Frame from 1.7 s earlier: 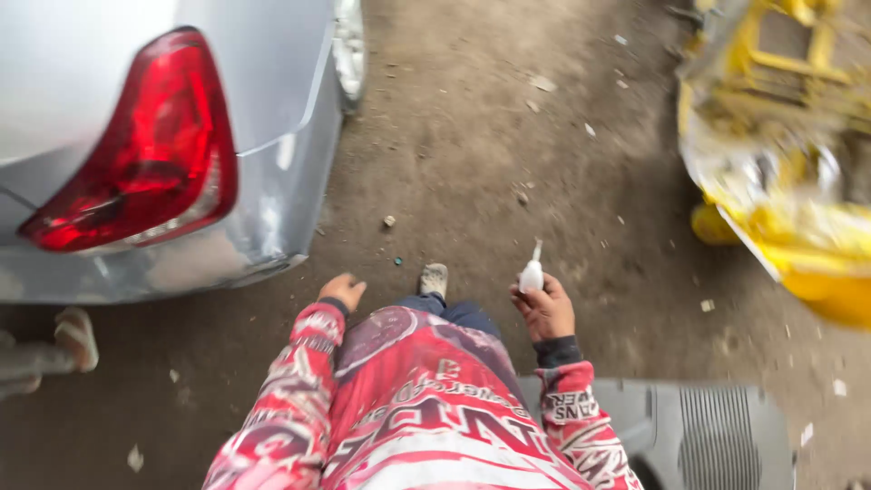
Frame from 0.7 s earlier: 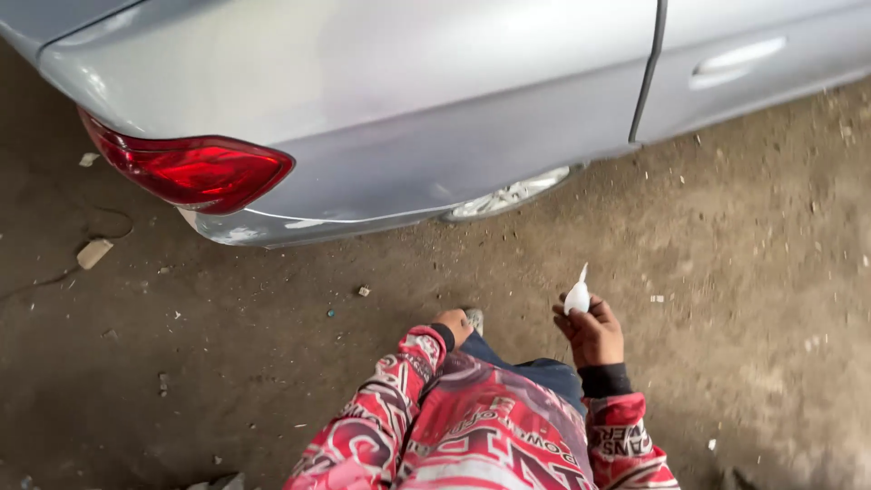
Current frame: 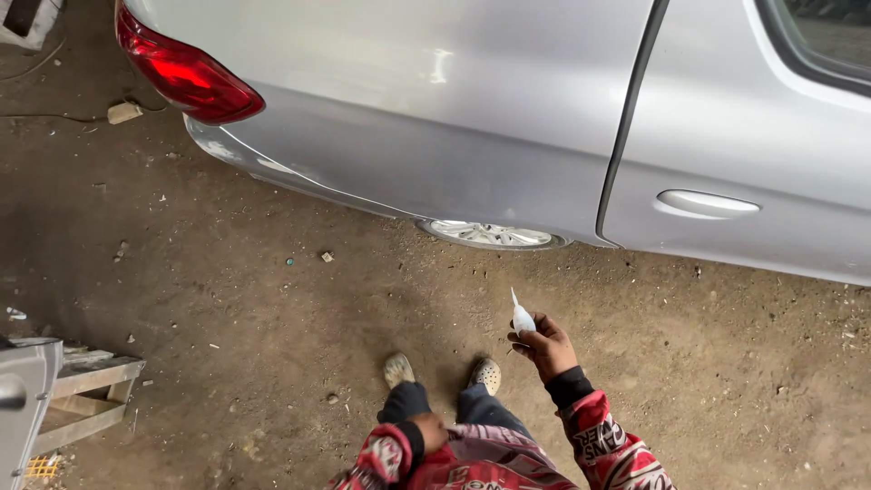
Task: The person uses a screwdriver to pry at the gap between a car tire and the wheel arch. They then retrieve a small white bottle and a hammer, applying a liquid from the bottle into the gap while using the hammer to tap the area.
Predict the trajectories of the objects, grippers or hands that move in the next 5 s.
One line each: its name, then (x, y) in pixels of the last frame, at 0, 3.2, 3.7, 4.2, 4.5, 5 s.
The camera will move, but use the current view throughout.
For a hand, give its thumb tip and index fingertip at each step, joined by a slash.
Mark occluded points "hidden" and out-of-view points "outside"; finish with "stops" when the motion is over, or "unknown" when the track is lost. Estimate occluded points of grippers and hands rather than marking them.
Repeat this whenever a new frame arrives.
small white glue bottle: (523, 318) (439, 237) (440, 236) (476, 270) (474, 285) (474, 285)
right hand: (524, 332)/(523, 318) (445, 239)/(442, 233) (447, 240)/(444, 234) (477, 277)/(480, 270) (472, 296)/(478, 290) (482, 289)/(480, 284)

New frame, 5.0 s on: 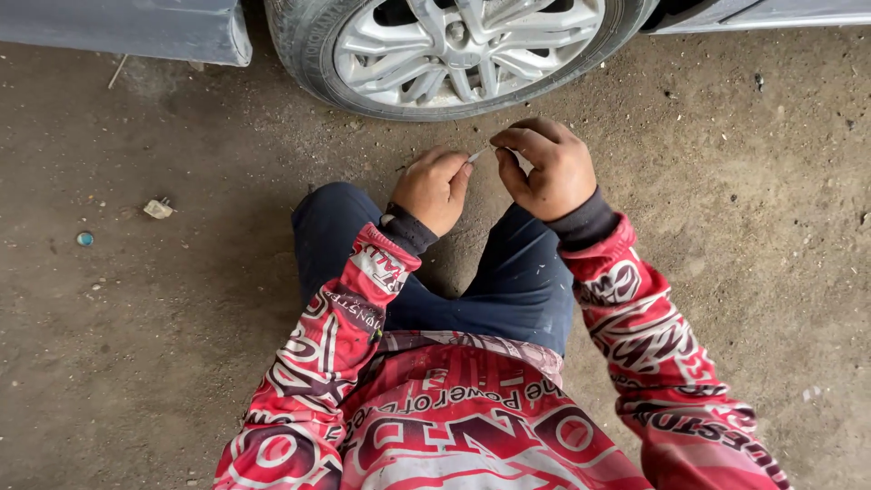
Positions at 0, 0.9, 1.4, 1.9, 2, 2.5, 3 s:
left hand: (468, 166)/(467, 159) (480, 159)/(483, 151) (476, 161)/(477, 155) (471, 162)/(472, 155) (472, 160)/(472, 154) (488, 169)/(489, 166) (490, 161)/(492, 160)
right hand: (504, 153)/(499, 140) (494, 159)/(491, 145) (494, 158)/(487, 147) (502, 143)/(496, 136) (493, 155)/(486, 145) (485, 166)/(487, 159) (505, 144)/(497, 142)

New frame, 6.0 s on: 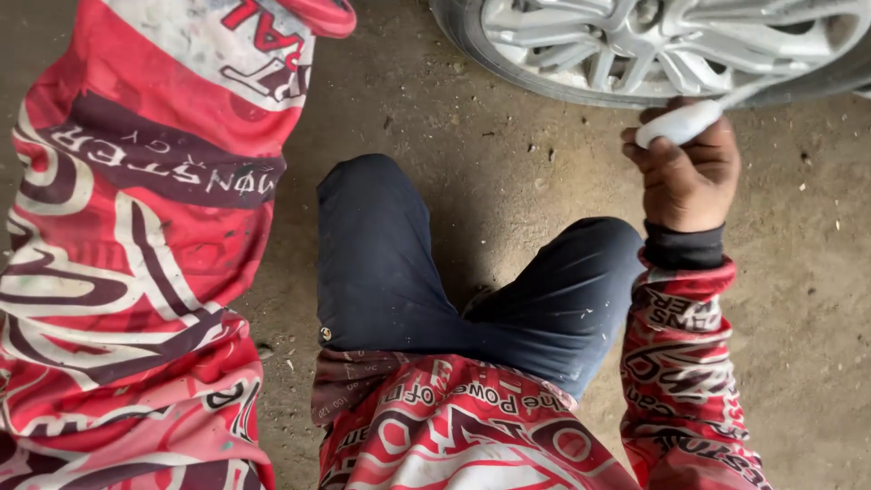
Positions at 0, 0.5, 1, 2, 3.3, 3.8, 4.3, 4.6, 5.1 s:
small white glue bottle: (680, 122) (749, 58) (805, 4) hidden hidden hidden hidden hidden hidden

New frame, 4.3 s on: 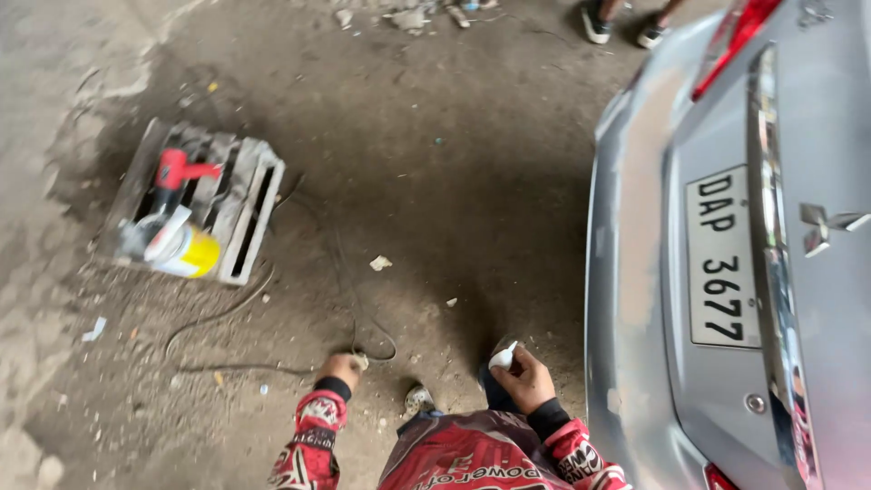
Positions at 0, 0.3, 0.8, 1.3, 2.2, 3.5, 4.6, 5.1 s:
small white glue bottle: (502, 358) (565, 315) (670, 304) (681, 282) (648, 301) outside outside outside
hammer with taped yellow handle: hidden outside outside outside (859, 91) outside outside outside
left hand: (364, 368)/(359, 367) (467, 292)/(457, 291) (675, 187)/(670, 182) outside outside outside outside outside
right hand: (494, 370)/(499, 356) (557, 321)/(565, 313) (657, 302)/(666, 297) (668, 275)/(682, 277) (638, 292)/(646, 300) outside outside outside

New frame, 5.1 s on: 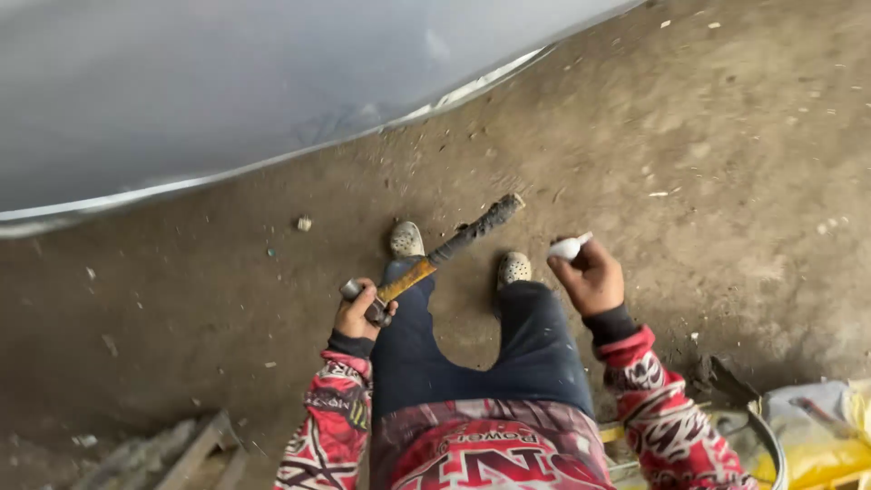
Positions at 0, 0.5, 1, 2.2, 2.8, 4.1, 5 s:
small white glue bottle: (566, 248) (456, 142) (436, 116) (439, 135) (471, 124) (428, 115) (420, 125)
hammer with taped yellow handle: (429, 264) (409, 243) (378, 224) (395, 221) (376, 183) (390, 228) (396, 217)
left hand: (369, 295)/(369, 294) (369, 292)/(366, 284) (370, 288)/(368, 285) (417, 278)/(408, 283) (392, 232)/(385, 237) (408, 274)/(404, 282) (419, 266)/(414, 270)
right hand: (551, 263)/(557, 244) (457, 153)/(454, 130) (439, 121)/(433, 108) (442, 145)/(438, 125) (468, 129)/(471, 105) (432, 120)/(431, 109) (427, 128)/(423, 118)

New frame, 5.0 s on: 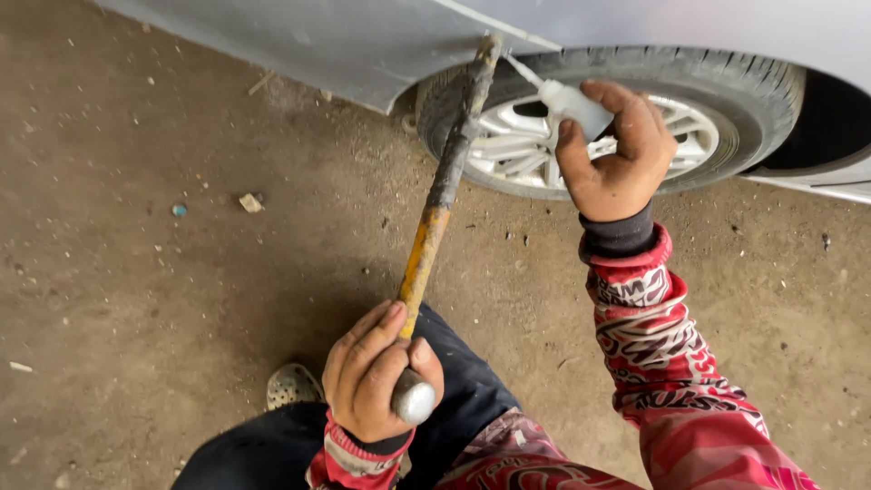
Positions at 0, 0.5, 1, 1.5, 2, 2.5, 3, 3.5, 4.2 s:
right hand: (577, 120)/(590, 94) (570, 116)/(584, 81) (576, 109)/(585, 78) (582, 118)/(593, 91) (568, 116)/(584, 86) (558, 114)/(579, 90) (566, 120)/(585, 99) (569, 126)/(589, 106) (564, 121)/(583, 99)

